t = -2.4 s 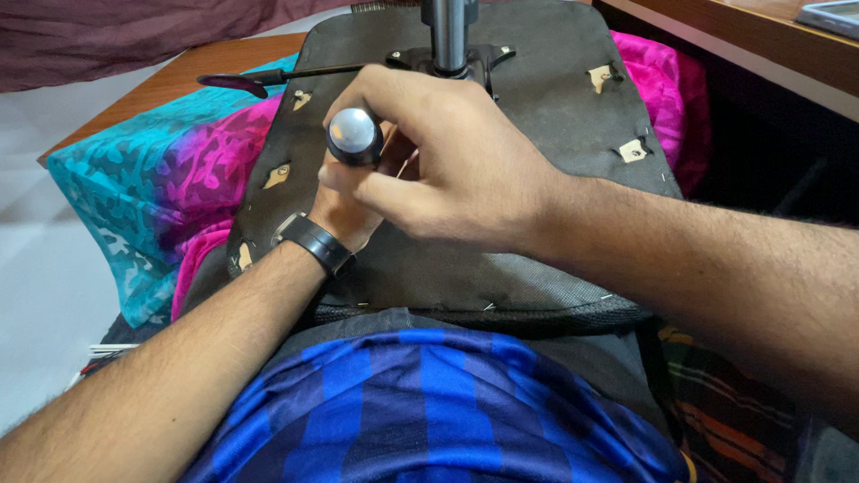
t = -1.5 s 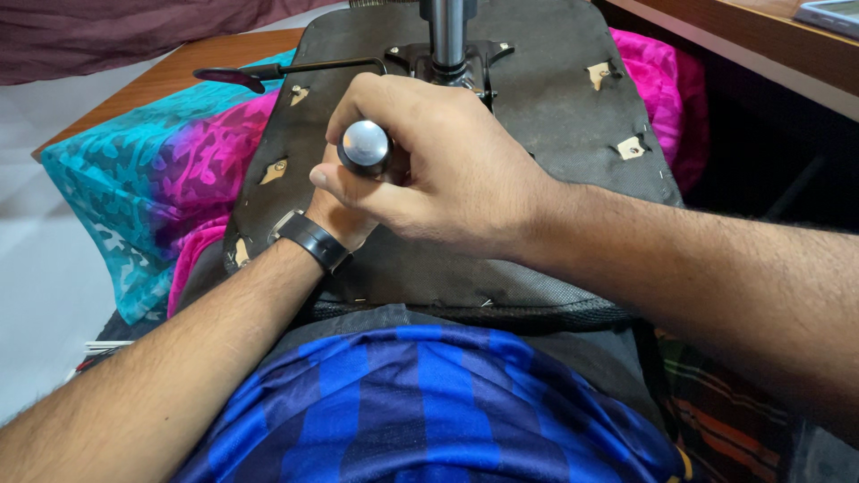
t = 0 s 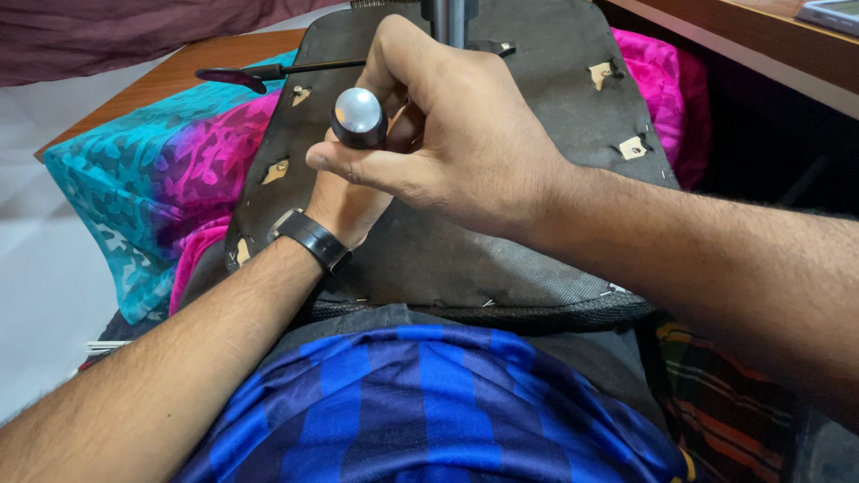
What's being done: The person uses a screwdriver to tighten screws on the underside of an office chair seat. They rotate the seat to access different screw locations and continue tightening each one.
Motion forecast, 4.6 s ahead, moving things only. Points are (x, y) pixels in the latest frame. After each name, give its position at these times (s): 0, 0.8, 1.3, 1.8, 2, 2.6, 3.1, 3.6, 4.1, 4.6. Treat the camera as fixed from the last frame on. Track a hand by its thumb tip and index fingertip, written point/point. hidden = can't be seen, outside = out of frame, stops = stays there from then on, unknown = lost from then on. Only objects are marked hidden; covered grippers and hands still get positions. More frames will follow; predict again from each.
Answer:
red and black screwdriver: (360, 122) (349, 120) (346, 116) (345, 114) (343, 111) (354, 115) (348, 116) (358, 119) (350, 113) (339, 108)
left hand: (418, 137)/(423, 125) (423, 154)/(426, 144) (418, 149)/(416, 135) (416, 148)/(407, 143) (418, 148)/(414, 145) (413, 135)/(418, 124) (417, 151)/(408, 148) (415, 141)/(414, 115) (417, 146)/(407, 136) (416, 149)/(412, 123)
right hand: (327, 165)/(381, 102) (316, 161)/(330, 94) (348, 155)/(328, 88) (349, 156)/(331, 95) (328, 155)/(350, 89) (324, 156)/(348, 91) (359, 154)/(336, 96) (331, 160)/(349, 85) (331, 152)/(318, 82) (351, 146)/(332, 82)

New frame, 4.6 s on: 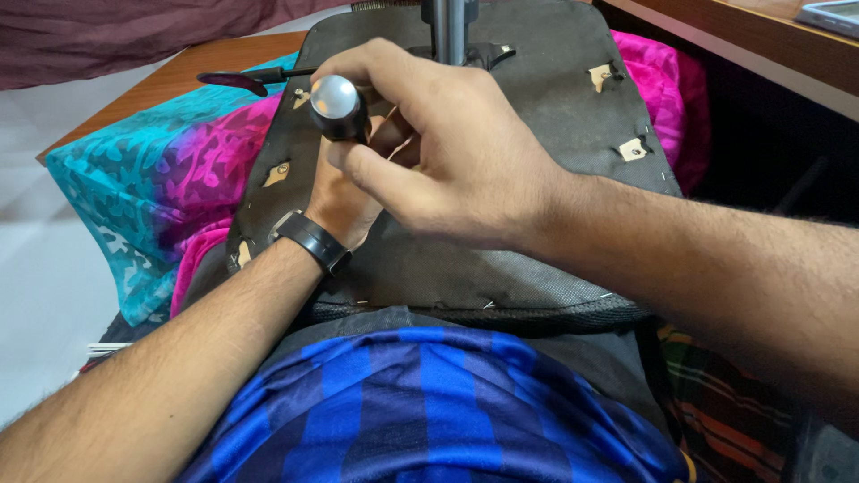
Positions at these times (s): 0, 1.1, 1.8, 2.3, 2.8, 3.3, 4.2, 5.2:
red and black screwdriver: (340, 111) (351, 114) (359, 113) (411, 122) (469, 99) (489, 137) (494, 139) (470, 89)
black office chair seat: (456, 165) (456, 165) (456, 165) (456, 165) (456, 165) (444, 155) (439, 158) (447, 153)
left hand: (416, 152)/(413, 126) (416, 144)/(416, 129) (415, 143)/(421, 137) (421, 152)/(420, 147) (310, 142)/(306, 148) (268, 154)/(244, 184) (279, 139)/(291, 170) (271, 152)/(281, 183)
right hand: (351, 149)/(332, 85) (332, 149)/(341, 98) (333, 151)/(378, 95) (327, 145)/(384, 130) outside/(497, 16) (514, 70)/(500, 99) (479, 37)/(474, 66) (486, 110)/(493, 98)

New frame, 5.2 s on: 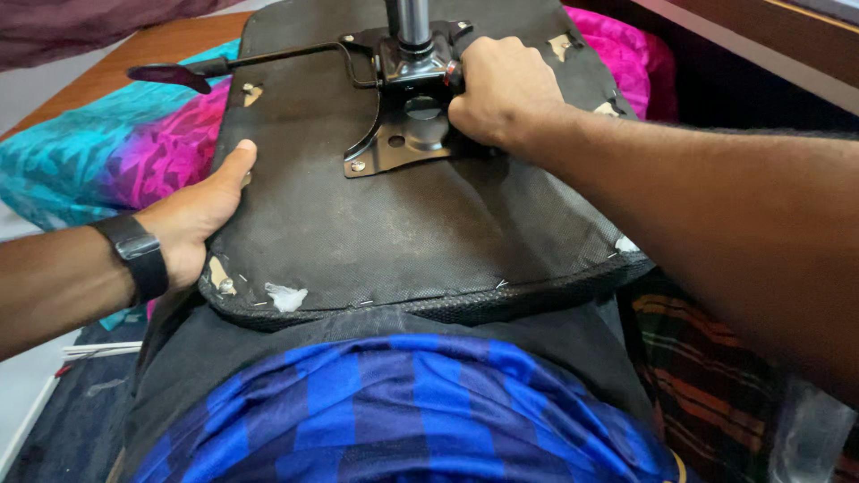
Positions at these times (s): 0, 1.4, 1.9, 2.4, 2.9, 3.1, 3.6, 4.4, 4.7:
red and black screwdriver: (455, 78) (658, 167) (704, 204) (654, 94) (627, 103) (647, 103) (647, 102) (413, 145) (404, 134)
black office chair seat: (429, 145) (462, 131) (457, 131) (407, 101) (389, 82) (399, 93) (393, 125) (399, 148) (399, 148)
left hand: (248, 147)/(262, 179) (258, 103)/(324, 149) (290, 127)/(326, 166) (239, 120)/(282, 154) (268, 114)/(325, 137) (306, 148)/(370, 174) (332, 226)/(371, 253) (392, 300)/(351, 289) (415, 250)/(377, 228)
right hand: (471, 100)/(478, 87) (650, 109)/(655, 108) (688, 155)/(682, 175) (654, 36)/(659, 36) (612, 47)/(600, 68) (604, 43)/(603, 68) (619, 56)/(618, 57) (351, 22)/(368, 80) (328, 73)/(358, 119)

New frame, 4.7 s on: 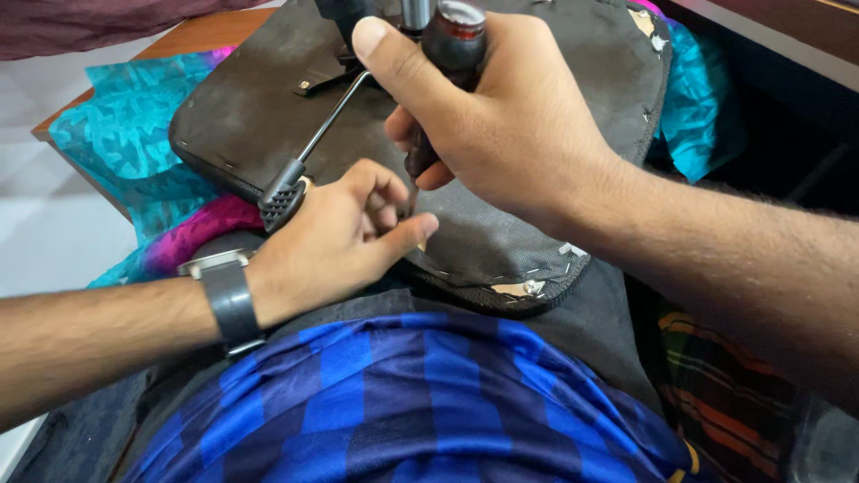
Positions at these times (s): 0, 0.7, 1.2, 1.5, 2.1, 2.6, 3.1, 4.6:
red and black screwdriver: (435, 107) (425, 105) (402, 124) (421, 142) (419, 134) (415, 124) (421, 117) (434, 111)
left hand: (431, 231)/(395, 209) (431, 218)/(420, 226) (425, 213)/(423, 223) (432, 218)/(426, 225) (436, 246)/(427, 227) (430, 222)/(426, 219) (433, 220)/(423, 234) (441, 226)/(428, 218)
right hand: (372, 40)/(393, 91) (342, 97)/(402, 148) (354, 44)/(374, 34) outside/(409, 24) (408, 29)/(388, 59) (415, 11)/(387, 37) (425, 10)/(401, 50) (424, 16)/outside

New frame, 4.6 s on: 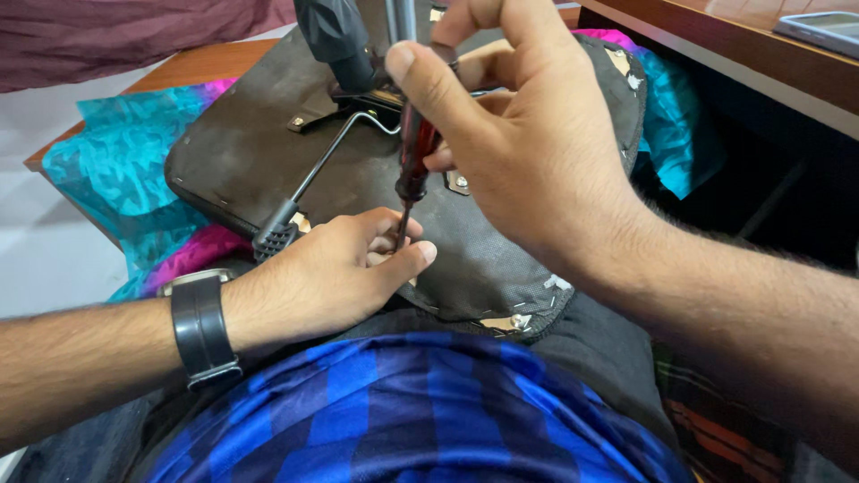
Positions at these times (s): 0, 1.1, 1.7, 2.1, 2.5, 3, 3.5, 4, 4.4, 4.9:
red and black screwdriver: (416, 148) (391, 150) (399, 145) (403, 145) (401, 146) (389, 152) (400, 151) (398, 152) (397, 150) (378, 173)
left hand: (430, 253)/(418, 244) (418, 227)/(421, 258) (422, 220)/(407, 257) (417, 223)/(410, 253) (417, 222)/(417, 242) (414, 263)/(409, 257) (398, 263)/(388, 259) (407, 263)/(402, 260) (408, 268)/(396, 268) (411, 271)/(398, 271)
right hand: (403, 64)/(439, 39) (363, 137)/(352, 62) (373, 120)/(364, 51) (375, 114)/(371, 43) (369, 115)/(370, 53) (364, 151)/(357, 80) (375, 135)/(376, 65) (365, 129)/(361, 56) (363, 125)/(362, 48) (339, 112)/(320, 62)

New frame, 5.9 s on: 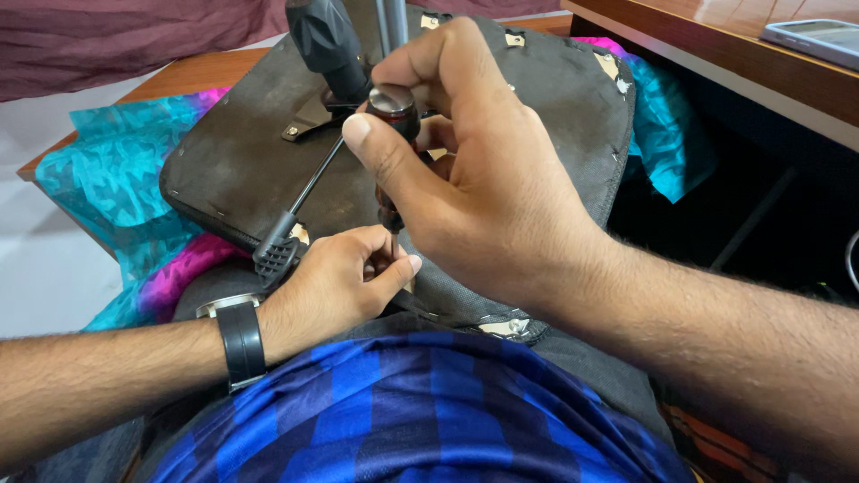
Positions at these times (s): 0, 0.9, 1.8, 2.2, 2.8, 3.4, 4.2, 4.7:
red and black screwdriver: (392, 161) (377, 172) (360, 175) (367, 163) (378, 170) (368, 169) (367, 185) (366, 180)
right hand: (350, 129)/(383, 83) (356, 154)/(338, 98) (358, 141)/(329, 91) (332, 159)/(326, 87) (339, 141)/(342, 83) (341, 149)/(324, 98) (329, 137)/(366, 100) (369, 122)/(331, 100)

